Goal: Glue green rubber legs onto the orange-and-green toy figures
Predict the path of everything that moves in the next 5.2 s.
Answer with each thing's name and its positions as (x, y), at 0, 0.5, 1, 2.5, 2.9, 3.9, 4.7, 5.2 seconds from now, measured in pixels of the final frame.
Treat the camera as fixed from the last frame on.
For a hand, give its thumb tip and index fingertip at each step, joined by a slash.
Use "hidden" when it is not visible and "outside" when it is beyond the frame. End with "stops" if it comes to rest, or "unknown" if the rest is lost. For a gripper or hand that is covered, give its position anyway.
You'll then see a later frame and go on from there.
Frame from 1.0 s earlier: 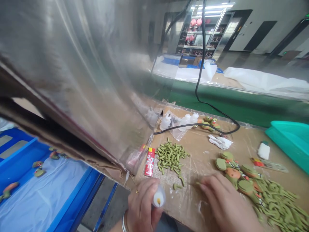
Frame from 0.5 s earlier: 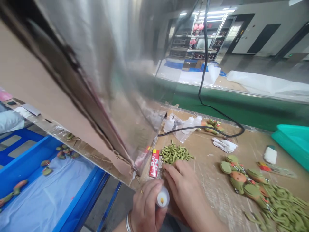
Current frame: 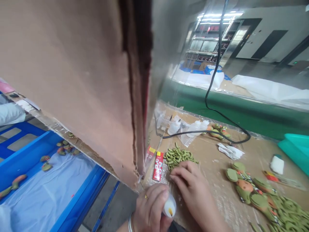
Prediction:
right hand: (176, 172)/(174, 178) (172, 160)/(170, 163) (174, 162)/(174, 166) (188, 170)/(180, 165) (181, 161)/(182, 161) (183, 160)/(185, 161) (205, 171)/(205, 175) (191, 163)/(191, 161)

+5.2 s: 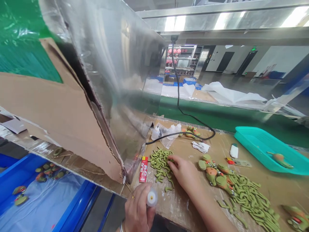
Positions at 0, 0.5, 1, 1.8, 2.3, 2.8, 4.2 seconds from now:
right hand: (170, 161)/(170, 160) (166, 173)/(160, 174) (170, 179)/(164, 179) (169, 179)/(163, 179) (178, 192)/(170, 188) (168, 179)/(163, 176) (159, 177)/(161, 176)

